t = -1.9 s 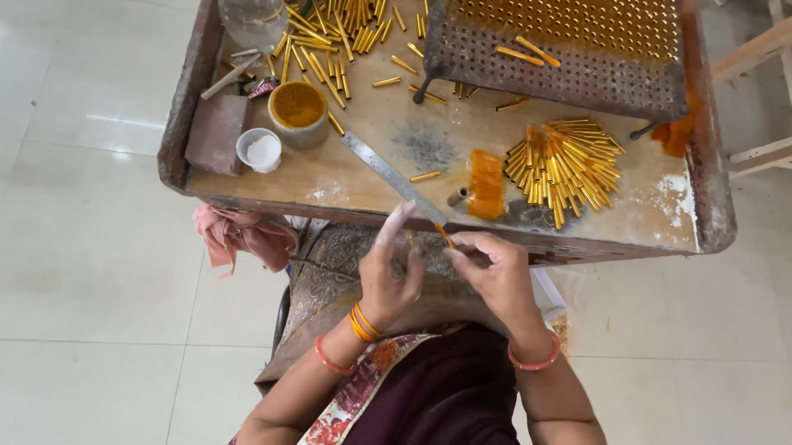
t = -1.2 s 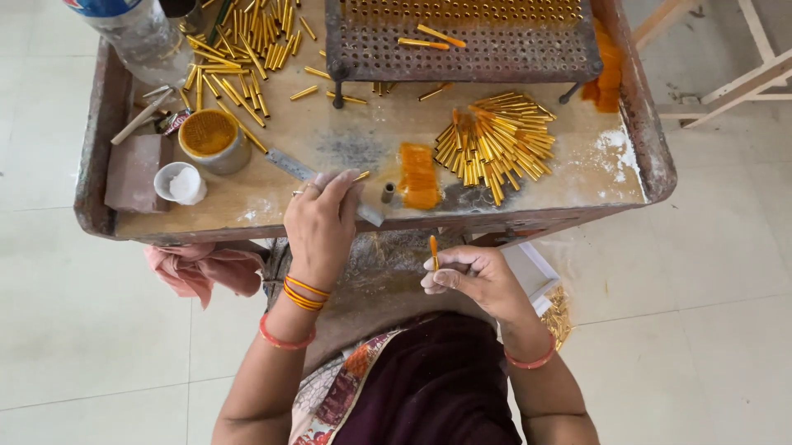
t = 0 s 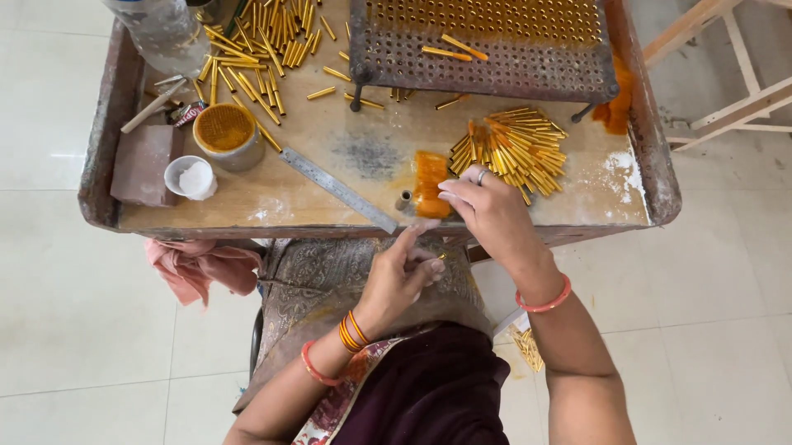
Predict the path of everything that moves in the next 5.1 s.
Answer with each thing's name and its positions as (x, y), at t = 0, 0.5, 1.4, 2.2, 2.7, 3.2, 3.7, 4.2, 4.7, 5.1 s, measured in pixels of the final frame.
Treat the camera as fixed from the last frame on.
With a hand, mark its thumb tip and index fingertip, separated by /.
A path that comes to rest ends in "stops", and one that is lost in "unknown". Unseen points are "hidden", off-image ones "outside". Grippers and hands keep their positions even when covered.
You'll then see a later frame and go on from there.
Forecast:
gold metal tube: (439, 258) (443, 254) (372, 227) (425, 279) (449, 258) (434, 261) (412, 259) (427, 226) (419, 265) (453, 264)
left hand: (437, 264)/(434, 223) (439, 262)/(436, 219) (388, 259)/(383, 235) (417, 264)/(426, 269) (408, 267)/(407, 255) (408, 267)/(407, 259) (403, 263)/(396, 254) (404, 273)/(398, 251) (401, 257)/(427, 271) (418, 279)/(413, 252)
right hand: (445, 199)/(443, 186) (443, 192)/(445, 185) (446, 214)/(451, 202) (426, 283)/(429, 269) (448, 259)/(445, 253) (432, 260)/(434, 254) (412, 266)/(413, 244) (427, 223)/(432, 216) (426, 261)/(426, 254) (467, 258)/(464, 255)

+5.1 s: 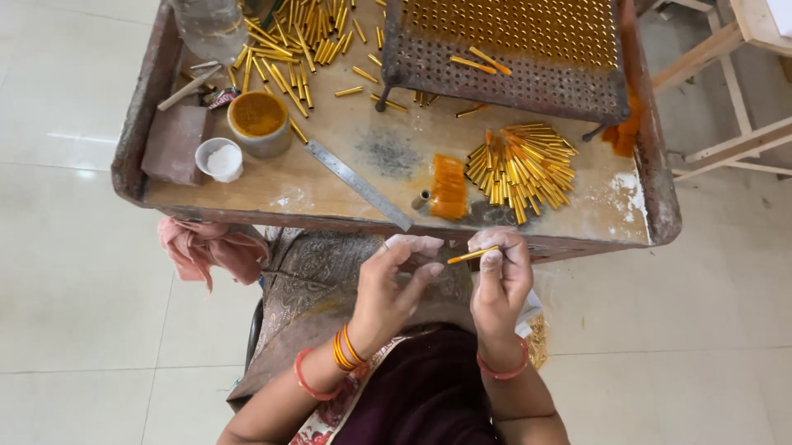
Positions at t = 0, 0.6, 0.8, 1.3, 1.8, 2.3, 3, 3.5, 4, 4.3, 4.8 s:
gold metal tube: (473, 255) (457, 251) (451, 232) (452, 203) (440, 190) (450, 194) (448, 196) (441, 195) (438, 195) (449, 215) (468, 253)
gold metal tube: (394, 104) (394, 104) (394, 104) (394, 104) (394, 104) (396, 121) (400, 148) (400, 158) (398, 178) (388, 175) (388, 175)
gold metal tube: (382, 100) (382, 100) (382, 100) (382, 100) (382, 100) (385, 109) (390, 122) (401, 140) (399, 156) stops
left hand: (438, 266)/(434, 240) (439, 265)/(433, 249) (422, 248)/(414, 232) (357, 201)/(357, 194) (377, 192)/(377, 179) (403, 115)/(402, 118) (398, 138)/(380, 122) (392, 157)/(395, 120) (402, 186)/(399, 174) (414, 256)/(440, 268) (442, 252)/(444, 233)
right hand: (489, 248)/(486, 246) (469, 247)/(471, 244) (458, 228)/(465, 225) (453, 203)/(460, 196) (432, 198)/(441, 182) (437, 202)/(449, 187) (435, 203)/(446, 188) (431, 206)/(441, 191) (426, 208)/(443, 188) (434, 203)/(441, 186) (487, 250)/(485, 244)

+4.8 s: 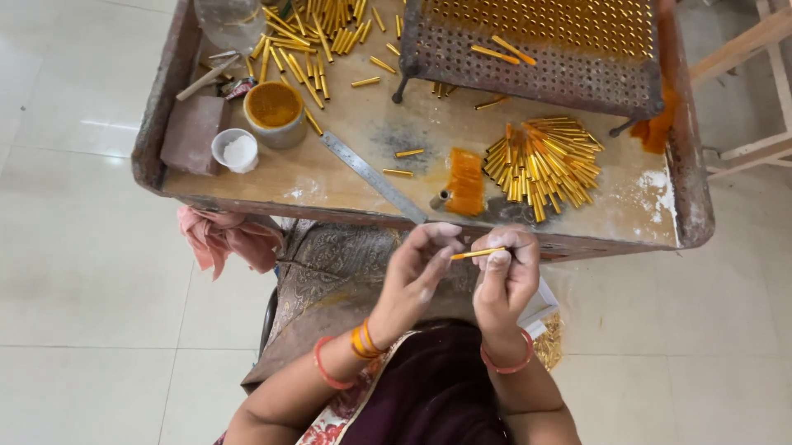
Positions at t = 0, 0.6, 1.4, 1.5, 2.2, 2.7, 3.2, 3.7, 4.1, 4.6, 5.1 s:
gold metal tube: (478, 253) (476, 251) (440, 266) (440, 267) (429, 237) (426, 228) (425, 229) (427, 229) (439, 262) (440, 260) (436, 256)
left hand: (452, 252)/(455, 232) (455, 268)/(439, 229) (422, 252)/(423, 252) (421, 253)/(423, 253) (404, 241)/(389, 204) (402, 237)/(387, 204) (402, 237)/(387, 204) (403, 234)/(388, 201) (422, 256)/(423, 247) (395, 243)/(408, 229) (383, 238)/(386, 222)
right hand: (497, 251)/(495, 245) (500, 249)/(501, 244) (441, 277)/(440, 255) (440, 278)/(440, 257) (435, 247)/(435, 231) (434, 246)/(433, 225) (434, 246)/(432, 226) (434, 241)/(432, 225) (444, 273)/(441, 256) (447, 271)/(446, 256) (450, 266)/(441, 259)

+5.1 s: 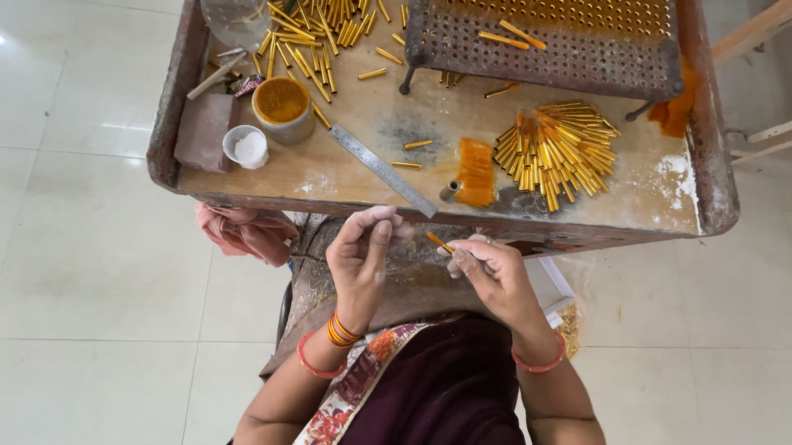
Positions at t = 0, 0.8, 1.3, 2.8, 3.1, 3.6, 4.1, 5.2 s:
gold metal tube: (442, 245) (460, 249) (515, 197) (462, 172) (458, 180) (455, 182) (455, 183) (439, 185)
left hand: (387, 226)/(390, 210) (446, 255)/(446, 244) (440, 253)/(446, 247) (427, 245)/(428, 237) (406, 197)/(405, 188) (419, 162)/(418, 136) (405, 148)/(407, 137) (419, 257)/(446, 266)
right hand: (456, 255)/(447, 248) (464, 251)/(471, 239) (509, 193)/(519, 189) (448, 191)/(486, 149) (442, 201)/(468, 167) (445, 187)/(457, 170) (445, 187)/(461, 175) (435, 197)/(446, 172)

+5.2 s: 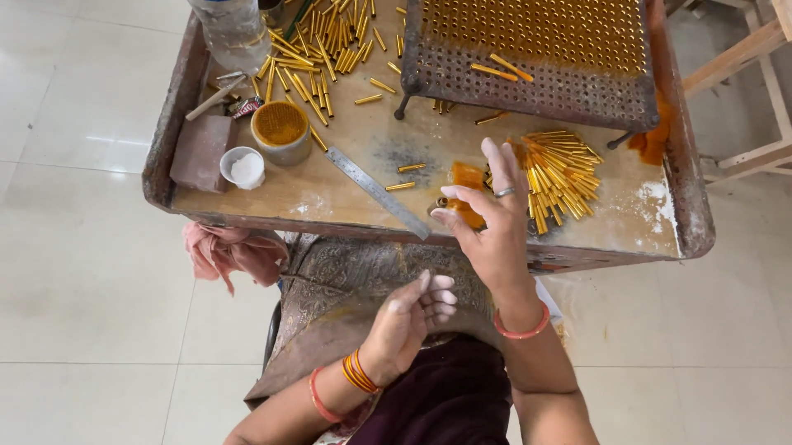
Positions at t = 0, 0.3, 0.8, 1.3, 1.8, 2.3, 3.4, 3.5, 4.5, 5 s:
gold metal tube: (442, 203) (473, 253) (488, 267) (476, 269) (439, 272) (442, 273) (434, 237) (434, 236) hidden hidden
gold metal tube: (400, 187) (400, 187) (400, 187) (400, 187) (400, 187) (400, 187) (400, 187) (400, 187) (424, 174) (480, 264)
left hand: (419, 273)/(445, 282) (456, 250)/(485, 264) (459, 287)/(454, 258) (456, 289)/(443, 245) (429, 273)/(428, 254) (425, 263)/(428, 262) (411, 245)/(395, 216) (412, 245)/(396, 216) (419, 179)/(414, 172) (469, 270)/(461, 225)
right hand: (437, 215)/(448, 191) (485, 243)/(488, 239) (509, 264)/(506, 259) (510, 272)/(509, 265) (448, 285)/(453, 266) (442, 284)/(441, 263) (443, 253)/(444, 233) (443, 254)/(442, 234) (476, 216)/(489, 172) (475, 215)/(478, 166)

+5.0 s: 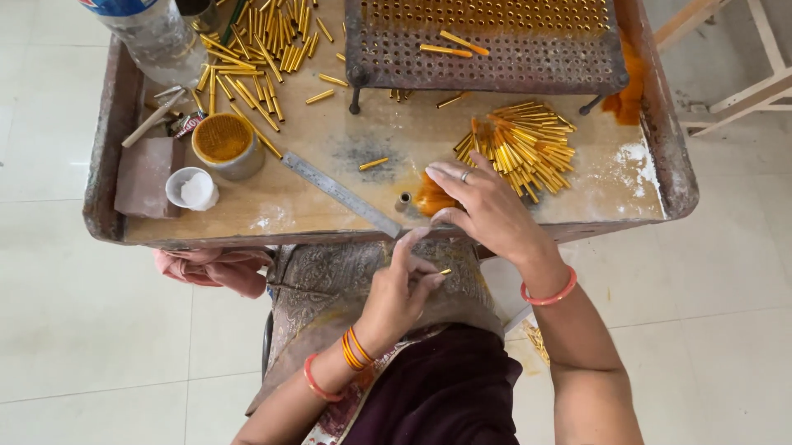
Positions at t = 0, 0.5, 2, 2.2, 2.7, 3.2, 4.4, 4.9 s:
gold metal tube: (442, 273) (456, 267) (402, 256) (405, 278) (437, 275) (429, 271) (400, 268) (413, 231)
left hand: (437, 277)/(422, 232) (450, 272)/(438, 223) (407, 271)/(405, 268) (402, 271)/(409, 272) (395, 275)/(402, 261) (397, 277)/(397, 269) (396, 273)/(388, 267) (410, 285)/(419, 276)
right hand: (436, 219)/(430, 169) (450, 192)/(451, 178) (424, 296)/(420, 266) (406, 297)/(412, 274) (437, 272)/(436, 266) (434, 267)/(433, 262) (402, 276)/(402, 251) (412, 229)/(417, 218)

